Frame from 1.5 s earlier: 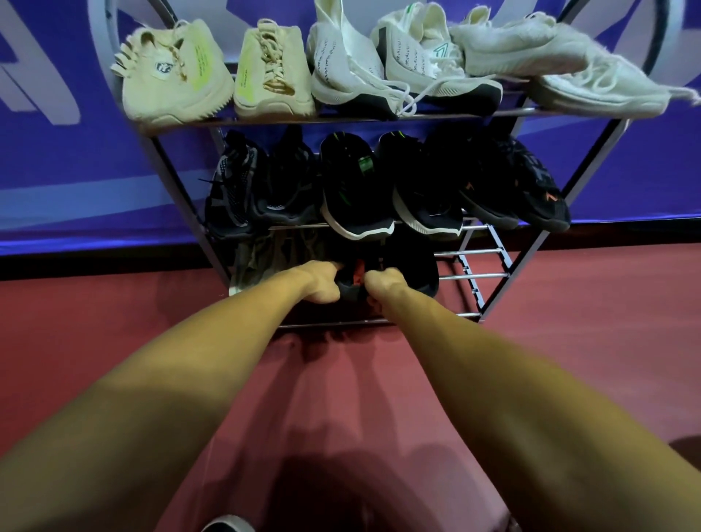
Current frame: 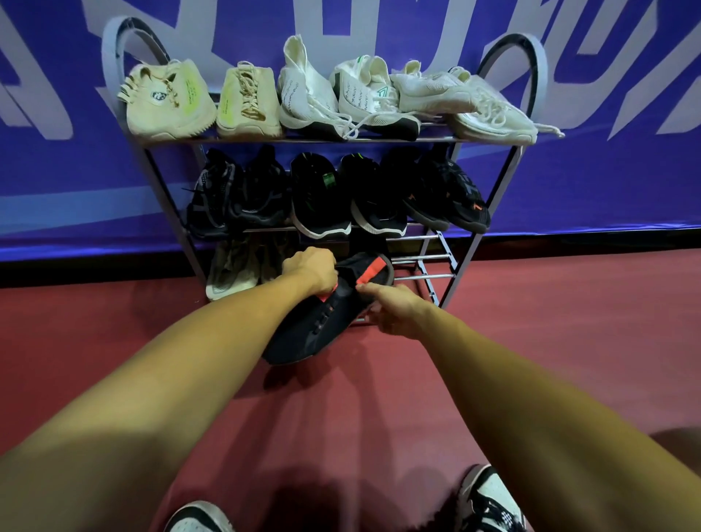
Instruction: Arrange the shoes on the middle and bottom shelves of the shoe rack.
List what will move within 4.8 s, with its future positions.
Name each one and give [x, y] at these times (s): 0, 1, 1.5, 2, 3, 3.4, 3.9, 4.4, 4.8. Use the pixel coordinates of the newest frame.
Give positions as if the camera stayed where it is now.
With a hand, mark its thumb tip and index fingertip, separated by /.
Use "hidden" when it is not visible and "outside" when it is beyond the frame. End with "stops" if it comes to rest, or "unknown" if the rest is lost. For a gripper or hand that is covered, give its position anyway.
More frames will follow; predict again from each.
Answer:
black sneaker with red tabs: [326, 309] [334, 280] [335, 268] [341, 260] [349, 252] [350, 248] [354, 245] [356, 247] [359, 253]
black sneaker with grey sole: [372, 247] [373, 258] [374, 266] [376, 265] [378, 266] [381, 267] [388, 264] stops
left hand: [336, 272]/[331, 271] [309, 285]/[316, 280] [314, 272]/[317, 273] [328, 269]/[316, 270] [339, 303]/[344, 281] [339, 298]/[344, 281] [346, 294]/[359, 288] [350, 297]/[358, 290] [347, 297]/[350, 288]
right hand: [359, 291]/[365, 298] [359, 274]/[357, 280] [364, 288]/[375, 296] [378, 293]/[382, 292] [376, 295]/[383, 296] [386, 294]/[388, 292] [399, 294]/[400, 281] [397, 296]/[399, 284] [384, 303]/[387, 305]

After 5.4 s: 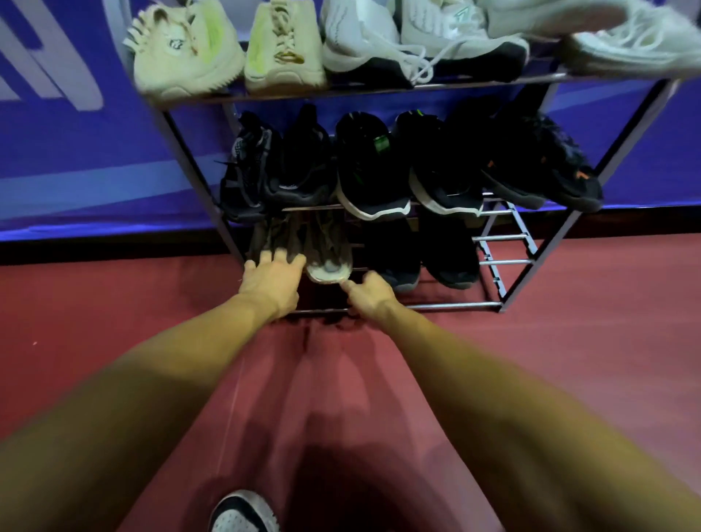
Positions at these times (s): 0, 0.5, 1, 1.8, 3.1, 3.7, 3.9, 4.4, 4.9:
beige and grey sneaker: [274, 248] [277, 249] [280, 235] [286, 261] stops
beige and grey sneaker: [328, 249] [330, 247] [331, 253] [337, 259] stops
cream knit sneaker with lime stripe: [284, 46] [284, 46] [284, 46] [284, 46] [280, 41] [273, 29] [276, 37] [279, 10] [267, 20]
left hand: [293, 293]/[298, 260] [270, 301]/[294, 263] [304, 267]/[313, 252] [271, 216]/[258, 169] [215, 54]/[239, 104] [205, 72]/[146, 83] [203, 81]/[142, 77] [196, 80]/[141, 76] [230, 85]/[170, 83]
right hand: [334, 279]/[349, 293] [340, 275]/[342, 276] [336, 260]/[348, 262] [302, 185]/[304, 194] [264, 68]/[264, 92] [269, 79]/[280, 70] [276, 90]/[281, 70] [281, 22]/[302, 22] [285, 91]/[282, 64]

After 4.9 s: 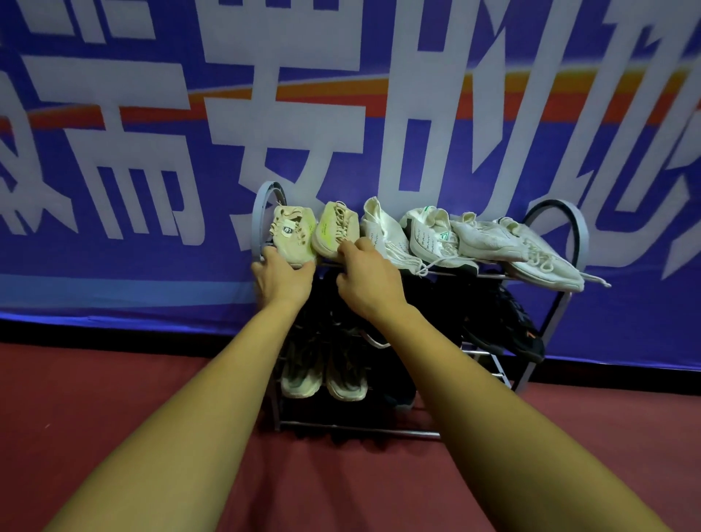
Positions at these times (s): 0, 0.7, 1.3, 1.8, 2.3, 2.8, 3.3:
left hand: [313, 262]/[277, 255] [387, 280]/[391, 250] [451, 269]/[452, 252] [449, 267]/[447, 257] [451, 269]/[447, 258] [442, 273]/[447, 258] [405, 299]/[421, 276]
right hand: [345, 272]/[345, 257] [452, 272]/[451, 262] [493, 258]/[505, 254] [516, 257]/[520, 251] [503, 281]/[513, 276] [498, 283]/[511, 267] [486, 307]/[492, 290]

